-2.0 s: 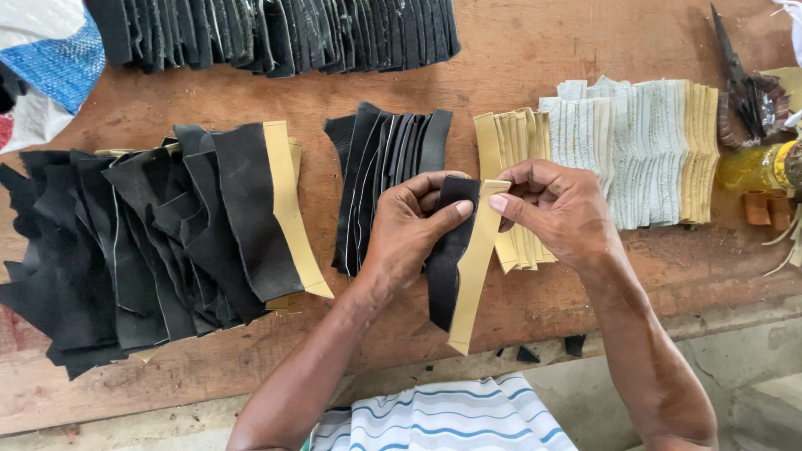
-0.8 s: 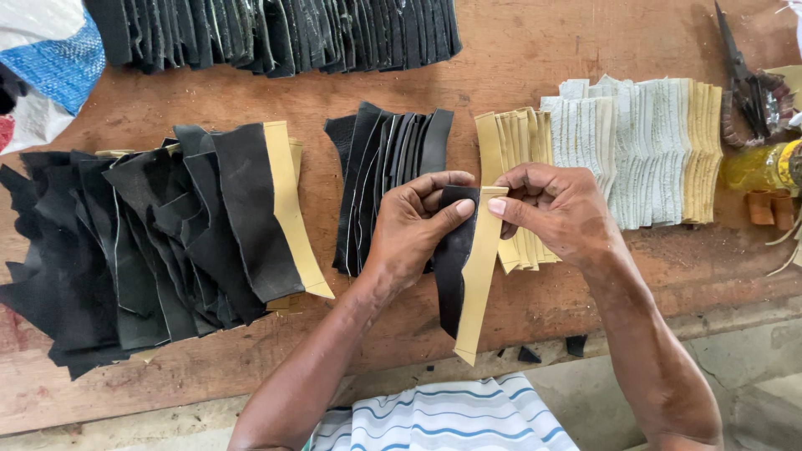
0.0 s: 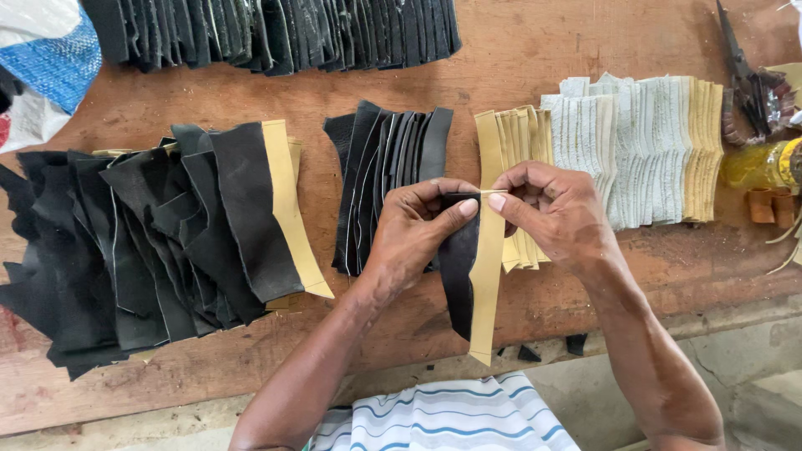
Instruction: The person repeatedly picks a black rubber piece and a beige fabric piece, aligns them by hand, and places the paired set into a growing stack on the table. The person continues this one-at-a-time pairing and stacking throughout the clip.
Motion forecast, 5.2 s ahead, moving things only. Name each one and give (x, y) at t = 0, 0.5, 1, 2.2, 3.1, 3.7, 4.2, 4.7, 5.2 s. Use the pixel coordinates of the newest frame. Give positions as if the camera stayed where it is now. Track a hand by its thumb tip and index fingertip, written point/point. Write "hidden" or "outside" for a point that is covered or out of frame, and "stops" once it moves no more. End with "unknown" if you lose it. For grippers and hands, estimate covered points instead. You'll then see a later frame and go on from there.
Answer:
black rubber piece: (457, 261) (460, 264) (470, 257) (532, 204) (542, 229) (545, 203) (536, 228) (537, 227) (539, 234)
beige fabric strip: (486, 273) (489, 277) (502, 266) (493, 197) (506, 218) (509, 207) (503, 212) (504, 211) (505, 224)
left hand: (472, 209)/(477, 194) (476, 210)/(482, 195) (482, 212)/(485, 193) (518, 204)/(517, 180) (514, 209)/(513, 186) (520, 212)/(516, 181) (516, 211)/(515, 187) (511, 206)/(511, 185) (516, 203)/(517, 201)
right hand: (493, 198)/(494, 195) (496, 202)/(496, 200) (503, 208)/(504, 202) (563, 204)/(559, 165) (535, 203)/(540, 182) (543, 209)/(536, 173) (529, 211)/(522, 187) (530, 209)/(523, 187) (542, 210)/(533, 182)

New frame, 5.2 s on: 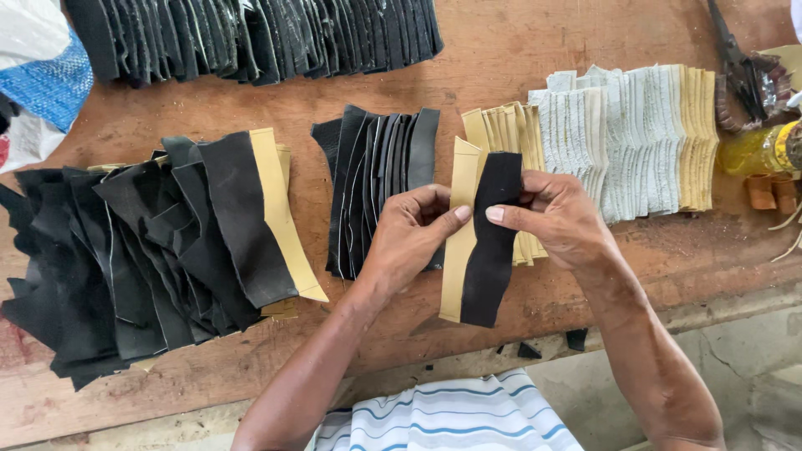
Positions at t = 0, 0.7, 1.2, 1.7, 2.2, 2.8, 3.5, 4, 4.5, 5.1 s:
beige fabric strip: (460, 231) (456, 229) (460, 233) (461, 237) (459, 235) (463, 244) (463, 249) stops
left hand: (468, 209)/(470, 207) (461, 206)/(466, 192) (465, 202)/(471, 197) (465, 203)/(470, 196) (463, 208)/(466, 178) (472, 219)/(478, 190) (469, 211)/(474, 188) (473, 214)/(478, 188) (475, 212)/(481, 198) (470, 211)/(470, 176)

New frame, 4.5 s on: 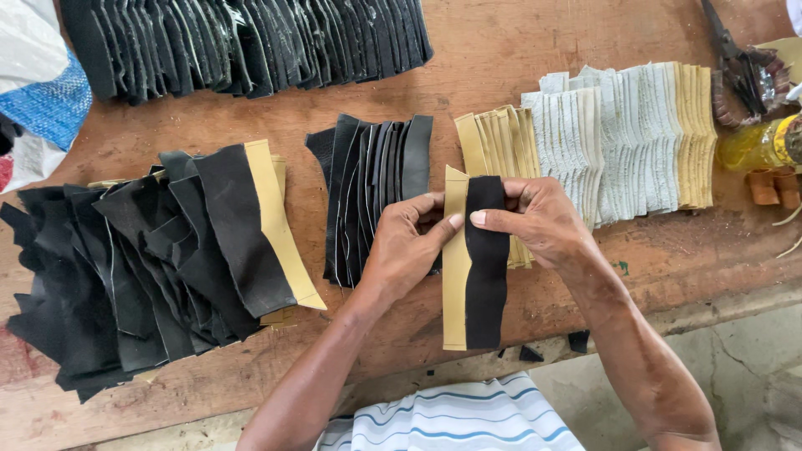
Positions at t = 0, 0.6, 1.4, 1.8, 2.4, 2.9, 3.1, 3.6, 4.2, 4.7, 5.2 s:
black rubber piece: (487, 258) (486, 256) (490, 259) (490, 262) (487, 259) (489, 258) (490, 259) (497, 262) (487, 276) (493, 272) (474, 245)
beige fabric strip: (456, 257) (456, 258) (459, 262) (462, 266) (458, 263) (459, 262) (461, 263) (467, 266) (459, 280) (464, 278) (446, 257)
left hand: (461, 217)/(468, 202) (456, 216)/(456, 180) (458, 212)/(465, 203) (456, 207)/(465, 215) (460, 210)/(469, 212) (460, 210)/(469, 211) (464, 210)/(472, 211) (472, 215)/(482, 211) (465, 221)/(471, 206) (469, 223)/(473, 206) (461, 198)/(463, 192)
right hand: (478, 220)/(469, 200) (478, 215)/(470, 198) (478, 219)/(474, 204) (477, 211)/(473, 200) (478, 213)/(474, 203) (478, 208)/(474, 200) (479, 212)/(474, 204) (491, 207)/(484, 206) (477, 220)/(477, 218) (477, 223)/(478, 209) (478, 253)/(477, 213)

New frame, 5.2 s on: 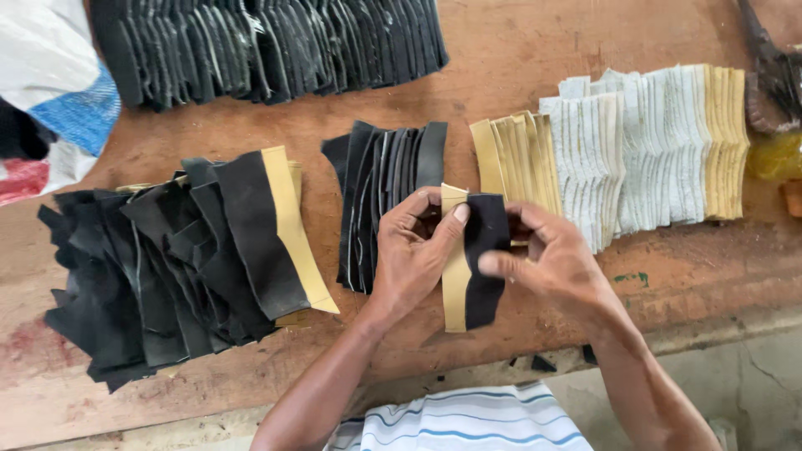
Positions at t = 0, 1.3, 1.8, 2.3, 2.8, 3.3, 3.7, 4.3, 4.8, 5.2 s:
black rubber piece: (484, 253) (286, 206) (251, 207) (259, 240) stops
beige fabric strip: (455, 264) (313, 200) (283, 200) (290, 237) stops
black rubber piece: (431, 165) (431, 165) (431, 165) (431, 202) (552, 312) (407, 224) (418, 231) (471, 198) (459, 214) (452, 214)
beige fabric strip: (486, 160) (486, 160) (486, 160) (486, 160) (486, 160) (486, 201) (449, 200) (512, 190) (533, 215) (502, 220)
left hand: (467, 207)/(470, 201) (265, 288)/(255, 238) (276, 268)/(256, 223) (418, 240)/(361, 163) (452, 260)/(414, 195) (401, 207)/(411, 189) (417, 203)/(419, 189) (468, 195)/(473, 180) (461, 218)/(460, 188) (454, 225)/(457, 201)
right hand: (485, 265)/(486, 222) (263, 205)/(223, 152) (327, 180)/(305, 134) (433, 186)/(411, 160) (554, 284)/(545, 275) (476, 208)/(496, 165) (475, 208)/(460, 185) (529, 190)/(515, 199) (534, 246)/(529, 203) (499, 233)/(492, 210)

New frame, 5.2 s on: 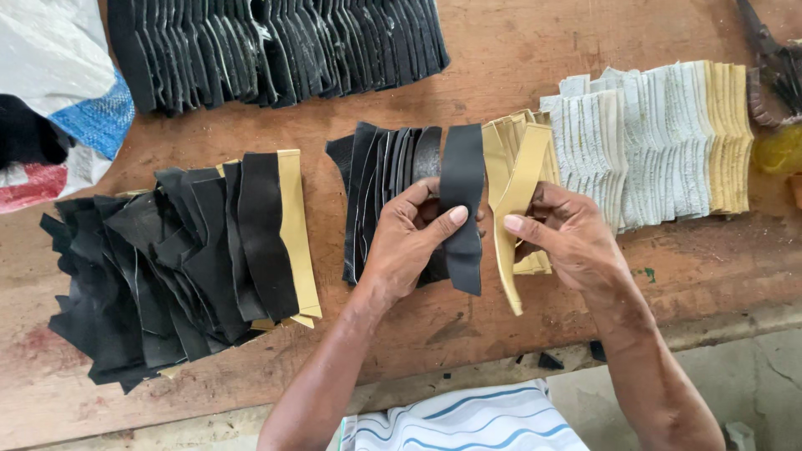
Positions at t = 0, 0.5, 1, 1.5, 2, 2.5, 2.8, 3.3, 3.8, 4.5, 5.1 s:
black rubber piece: (461, 208) (450, 209) (449, 210) (449, 214) (447, 213) (444, 212) (444, 211) (440, 217) (446, 207) (434, 210) (435, 212)
beige fabric strip: (513, 213) (494, 215) (490, 214) (491, 216) (488, 216) (486, 214) (485, 216) (482, 225) (485, 216) (468, 229) (471, 230)
left hand: (465, 213)/(468, 189) (463, 219)/(462, 188) (464, 222)/(462, 191) (463, 222)/(463, 194) (463, 221)/(462, 193) (462, 220)/(460, 193) (465, 221)/(464, 195) (464, 220)/(457, 196) (462, 220)/(458, 194) (452, 209)/(448, 187) (455, 209)/(450, 187)
right hand: (512, 222)/(504, 200) (498, 223)/(495, 204) (492, 221)/(494, 204) (493, 221)/(495, 205) (490, 221)/(496, 204) (488, 219)/(493, 205) (486, 222)/(488, 205) (481, 224)/(482, 211) (482, 225)/(478, 211) (472, 213)/(470, 198) (472, 210)/(469, 190)

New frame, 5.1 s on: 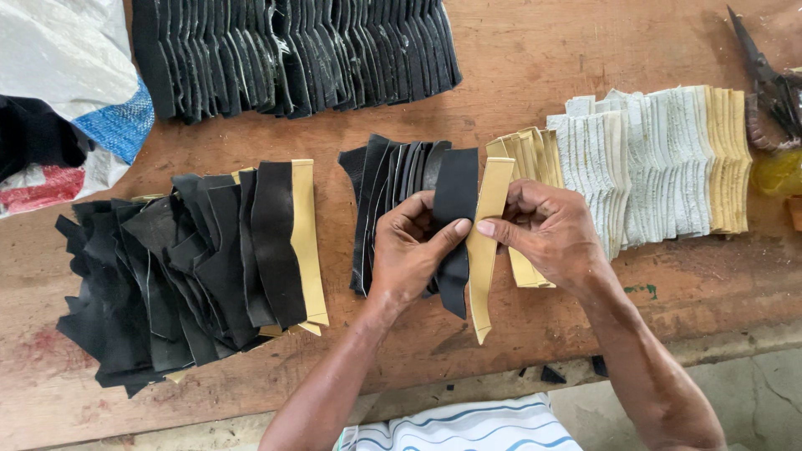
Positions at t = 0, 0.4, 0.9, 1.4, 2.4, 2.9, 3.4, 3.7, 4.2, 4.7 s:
black rubber piece: (454, 227) (451, 234) (446, 237) (447, 236) (442, 242) (440, 243) (448, 234) (445, 233) (444, 235) (443, 242)
beige fabric strip: (484, 244) (483, 252) (477, 252) (477, 252) (473, 252) (470, 259) (475, 249) stops
left hand: (468, 223)/(462, 201) (465, 225)/(459, 203) (458, 227)/(455, 203) (459, 225)/(452, 197) (458, 226)/(453, 195) (450, 222)/(444, 198) (460, 222)/(453, 193) (457, 219)/(451, 198) stops
right hand: (483, 225)/(481, 205) (484, 227)/(480, 214) (480, 225)/(481, 214) (478, 226)/(473, 213) (482, 216)/(482, 200) (484, 206)/(488, 191) (483, 228)/(484, 207) (481, 224)/(487, 204) (477, 222)/(482, 203) (476, 215)/(478, 205)

